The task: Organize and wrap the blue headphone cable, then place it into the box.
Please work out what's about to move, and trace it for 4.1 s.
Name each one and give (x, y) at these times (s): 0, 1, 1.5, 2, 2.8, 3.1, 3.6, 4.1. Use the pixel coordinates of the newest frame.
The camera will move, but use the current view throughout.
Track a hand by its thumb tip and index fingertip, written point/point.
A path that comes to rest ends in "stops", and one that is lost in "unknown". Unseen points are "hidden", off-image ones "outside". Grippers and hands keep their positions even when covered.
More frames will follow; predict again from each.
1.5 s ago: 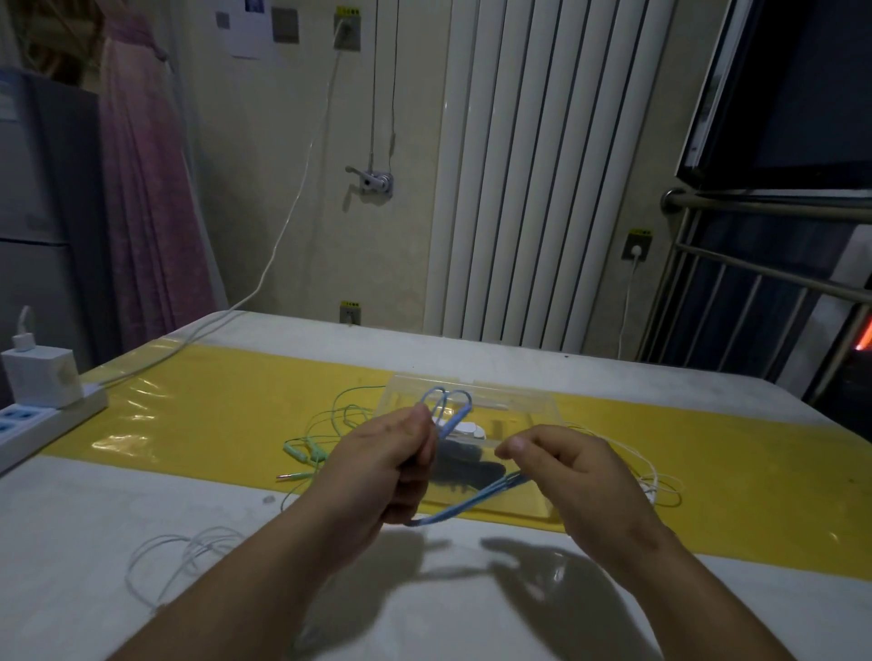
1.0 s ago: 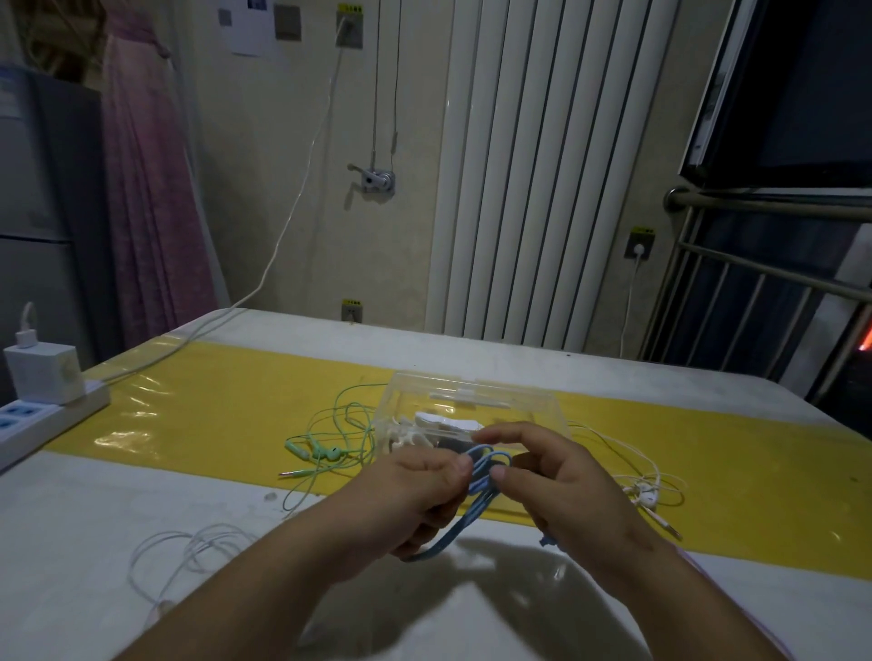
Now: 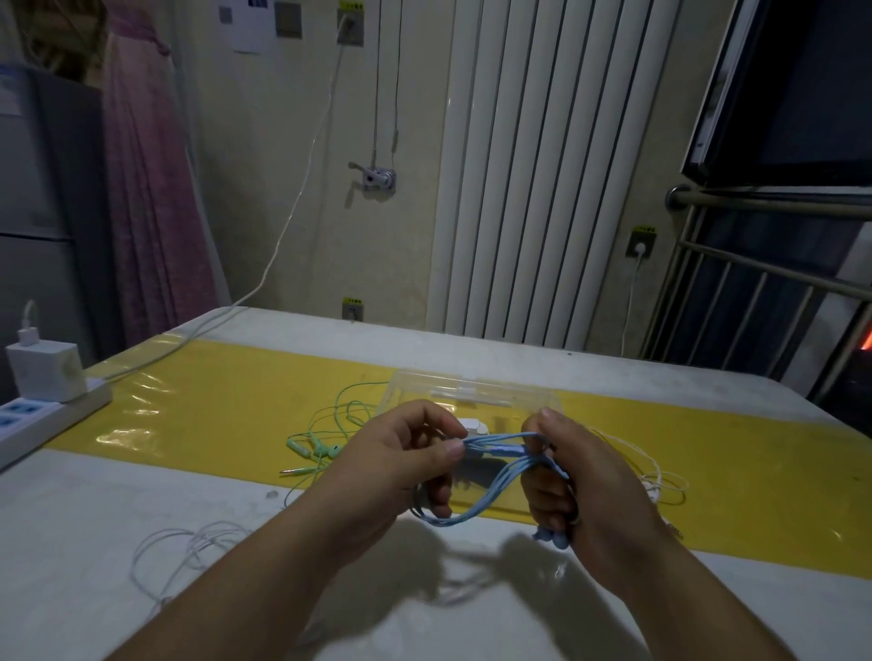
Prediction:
blue earphone cable: (499, 470) (489, 472) (488, 471) (475, 446) (447, 480) (465, 513) (469, 557) (474, 567)
left hand: (464, 455)/(464, 443) (463, 460)/(464, 456) (463, 461)/(464, 457) (442, 422)/(449, 420) (404, 438)/(424, 439) (409, 455)/(448, 444) (451, 527)/(479, 522) (457, 533)/(472, 510)
right hand: (521, 413)/(532, 450) (517, 433)/(500, 458) (513, 429)/(495, 450) (520, 435)/(498, 442) (473, 502)/(495, 531) (497, 522)/(494, 553) (487, 592)/(480, 572) (490, 562)/(490, 559)

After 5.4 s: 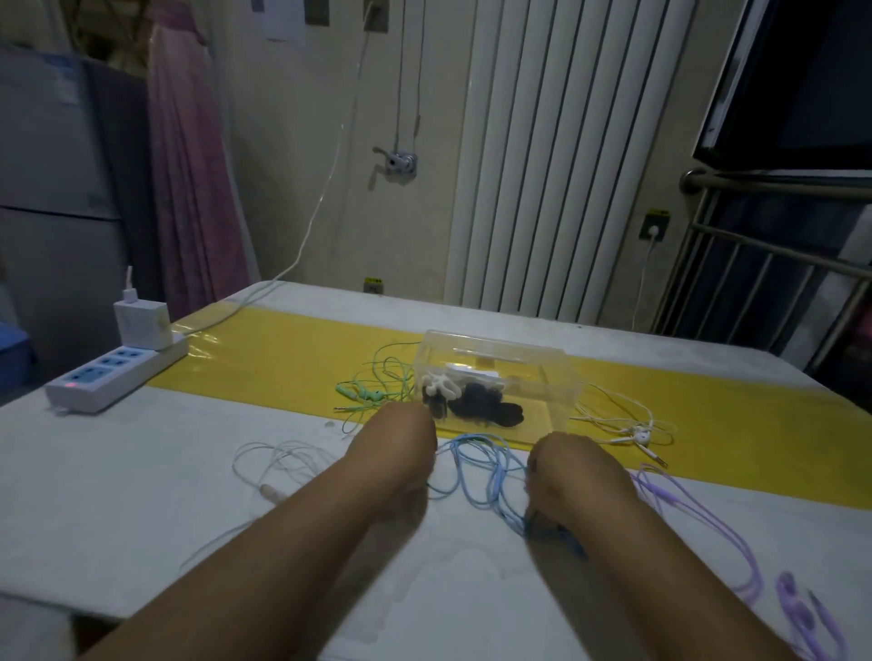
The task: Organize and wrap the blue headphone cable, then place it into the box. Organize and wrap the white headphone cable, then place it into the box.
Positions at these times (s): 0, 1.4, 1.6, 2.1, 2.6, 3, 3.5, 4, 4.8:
blue earphone cable: (488, 480) (491, 455) stops
white earphone cable with inline remote: (279, 477) (298, 497) (302, 491) (329, 463) (329, 433) (319, 426) (290, 456) (296, 460) (341, 465)
left hand: (422, 451)/(426, 449) (290, 466)/(310, 442) (299, 447)/(296, 445) (310, 394)/(312, 417) (302, 405)/(312, 370) (288, 387)/(303, 375) (244, 388)/(276, 371) (267, 379)/(278, 379) (357, 405)/(352, 376)
right hand: (540, 490)/(539, 484) (304, 469)/(351, 475) (336, 476)/(349, 477) (367, 409)/(362, 417) (364, 394)/(370, 419) (389, 356)/(394, 388) (348, 384)/(373, 411) (413, 339)/(405, 371) (458, 324)/(434, 346)

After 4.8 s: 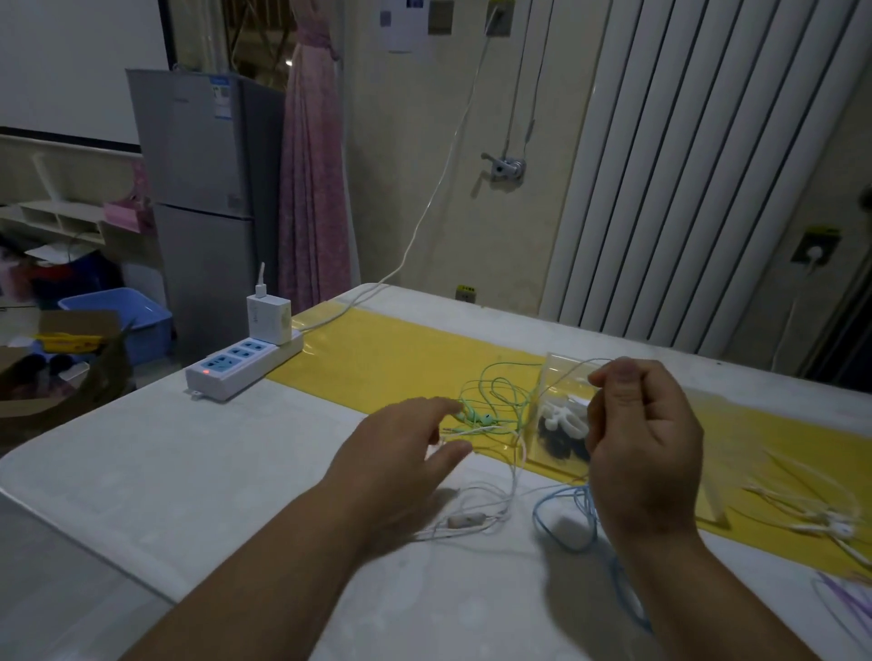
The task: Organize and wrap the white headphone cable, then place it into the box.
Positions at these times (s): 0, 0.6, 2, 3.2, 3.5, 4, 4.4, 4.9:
white earphone cable with inline remote: (470, 515) (467, 511) (484, 480) (497, 478) (477, 470) (472, 476) (466, 475) (478, 461)
left hand: (476, 435)/(468, 399) (391, 439)/(400, 443) (349, 409)/(365, 385) (483, 408)/(481, 405) (457, 411)/(459, 407) (449, 435)/(435, 420) (414, 424)/(425, 401) (334, 352)/(346, 361)
right hand: (625, 360)/(589, 384) (628, 368)/(590, 396) (705, 356)/(691, 385) (655, 360)/(621, 394) (625, 363)/(603, 402) (604, 370)/(588, 413) (599, 371)/(587, 415) (713, 372)/(660, 391)

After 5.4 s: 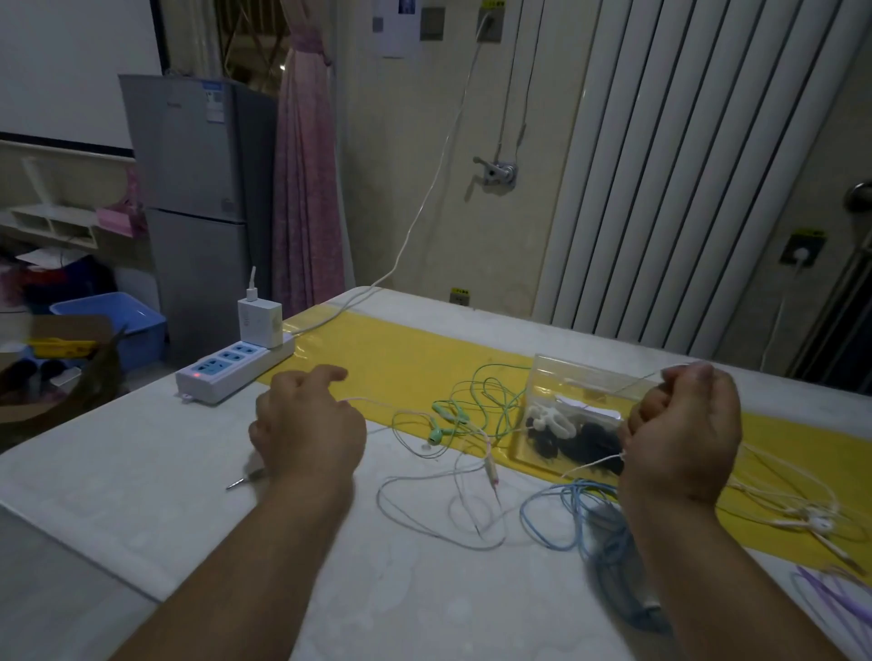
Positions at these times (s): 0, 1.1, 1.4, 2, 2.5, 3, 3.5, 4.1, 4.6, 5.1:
white earphone cable with inline remote: (477, 477) (471, 482) (475, 474) (454, 439) (465, 424) (470, 500) (504, 472) (508, 485) (509, 459) (490, 354)
left hand: (333, 396)/(339, 363) (408, 449)/(451, 444) (457, 444)/(465, 442) (396, 364)/(410, 379) (334, 354)/(356, 358) (376, 371)/(354, 401) (517, 519)/(502, 492) (490, 503)/(482, 497) (462, 439)/(458, 446) (419, 379)/(418, 381)
right hand: (698, 366)/(663, 380) (512, 447)/(500, 469) (490, 460)/(501, 468) (576, 381)/(571, 394) (623, 374)/(633, 376) (550, 393)/(526, 404) (525, 388)/(522, 369) (543, 379)/(537, 359) (563, 397)/(541, 362) (564, 365)/(546, 392)

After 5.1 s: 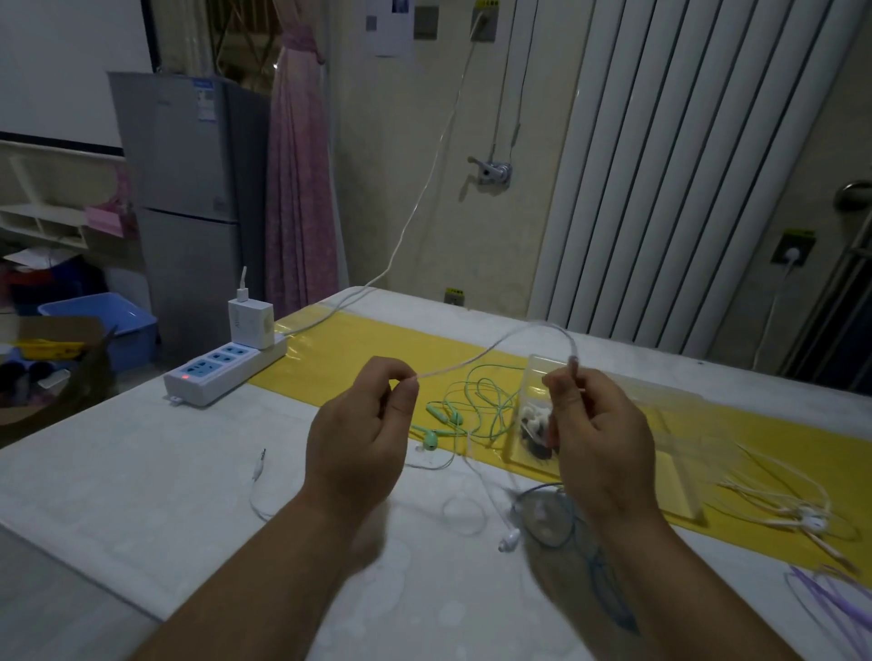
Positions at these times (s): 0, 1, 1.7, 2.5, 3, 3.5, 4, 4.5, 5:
white earphone cable with inline remote: (484, 354) (465, 340) (450, 380) (452, 355) (450, 423) (447, 424) (446, 422) (484, 458) (502, 460)
green earphone cable: (466, 409) (466, 409) (466, 409) (466, 409) (466, 409) (466, 409) (466, 409) (466, 409) (486, 414)
left hand: (411, 381)/(411, 383) (432, 394)/(420, 409) (440, 414)/(423, 399) (426, 455)/(457, 427) (432, 408)/(447, 428) (417, 423)/(427, 439) (423, 404)/(432, 394) (440, 462)/(461, 441) (445, 462)/(460, 461)
right hand: (559, 366)/(540, 393) (568, 389)/(562, 416) (491, 410)/(477, 429) (520, 389)/(500, 392) (495, 415)/(482, 430) (498, 419)/(485, 433) (480, 421)/(467, 438) (532, 396)/(519, 407) (549, 392)/(536, 402)

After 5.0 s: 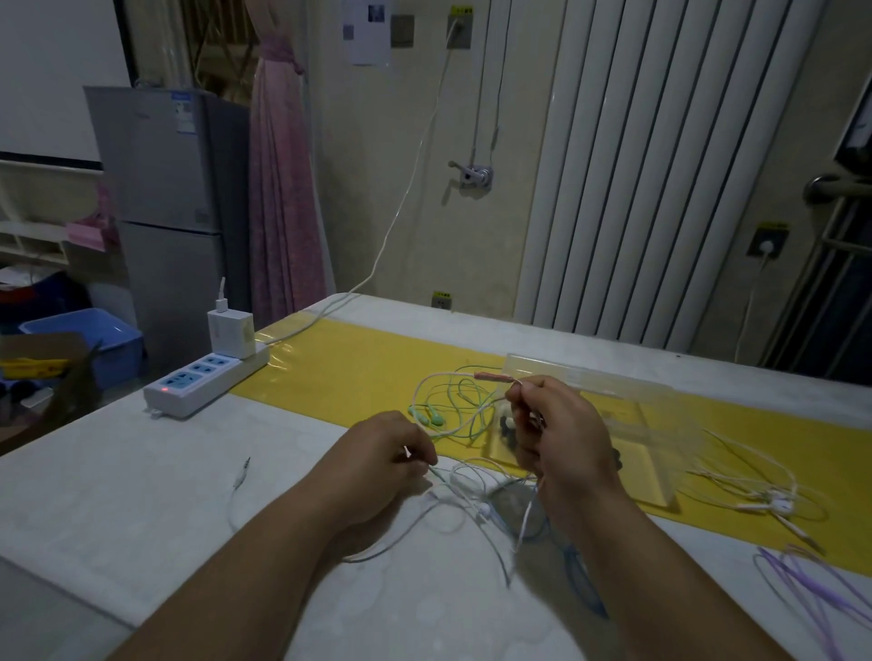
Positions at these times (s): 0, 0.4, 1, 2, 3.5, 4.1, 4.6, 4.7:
white earphone cable with inline remote: (477, 457) (475, 451) (453, 448) (406, 350) (410, 379) (440, 445) (452, 431) (450, 430)
green earphone cable: (452, 412) (445, 413) (436, 405) stops
left hand: (424, 461)/(438, 460) (375, 416)/(381, 418) (426, 423)/(428, 362) (289, 359)/(288, 364) (280, 361)/(294, 365) (349, 408)/(360, 375) (453, 422)/(440, 424) (451, 426)/(441, 429)
right hand: (521, 389)/(507, 399) (533, 385)/(519, 393) (473, 408)/(456, 420) (521, 367)/(513, 385) (510, 366)/(488, 378) (498, 386)/(482, 389) (475, 395)/(460, 397) (475, 395)/(460, 397)

